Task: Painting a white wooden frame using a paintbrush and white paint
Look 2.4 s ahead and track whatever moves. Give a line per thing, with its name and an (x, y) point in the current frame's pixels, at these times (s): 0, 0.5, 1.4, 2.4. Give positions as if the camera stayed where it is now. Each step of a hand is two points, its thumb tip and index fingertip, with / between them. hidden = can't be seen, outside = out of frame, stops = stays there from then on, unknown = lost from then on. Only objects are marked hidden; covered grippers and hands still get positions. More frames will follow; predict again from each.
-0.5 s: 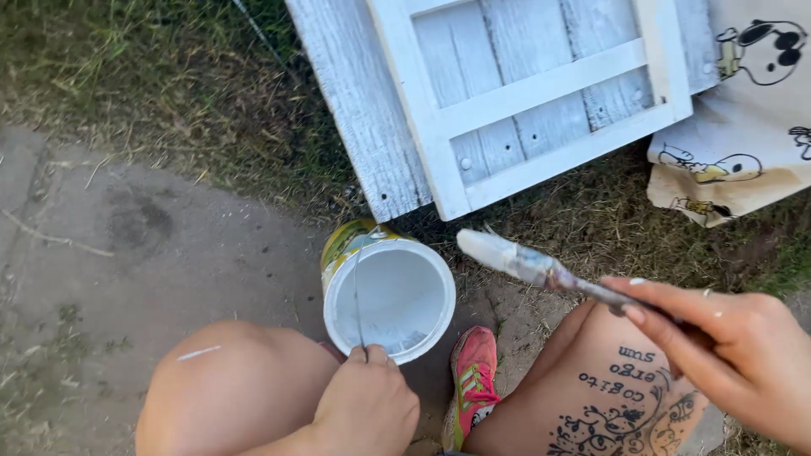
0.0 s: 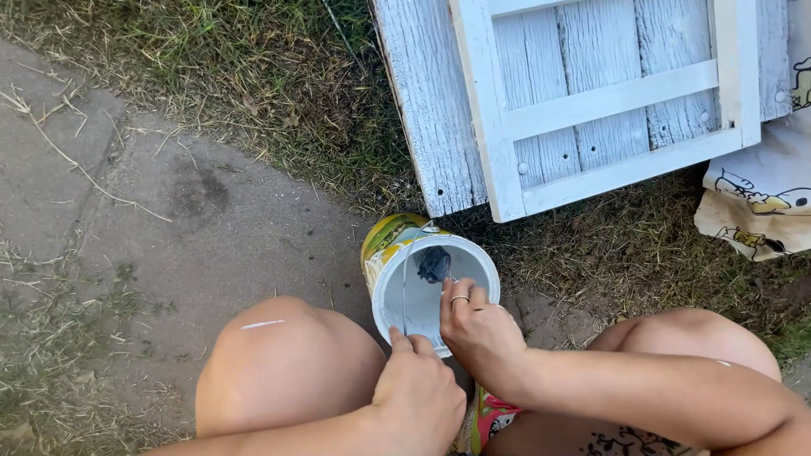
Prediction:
paintbrush: (442, 275) (438, 267) (464, 306) (532, 302)
left hand: (451, 399)/(439, 387) (473, 406)/(458, 389) (467, 400)/(456, 390) (400, 357)/(386, 355)
right hand: (459, 309)/(451, 279) (455, 296)/(446, 267) (500, 336)/(481, 311) (576, 330)/(568, 293)

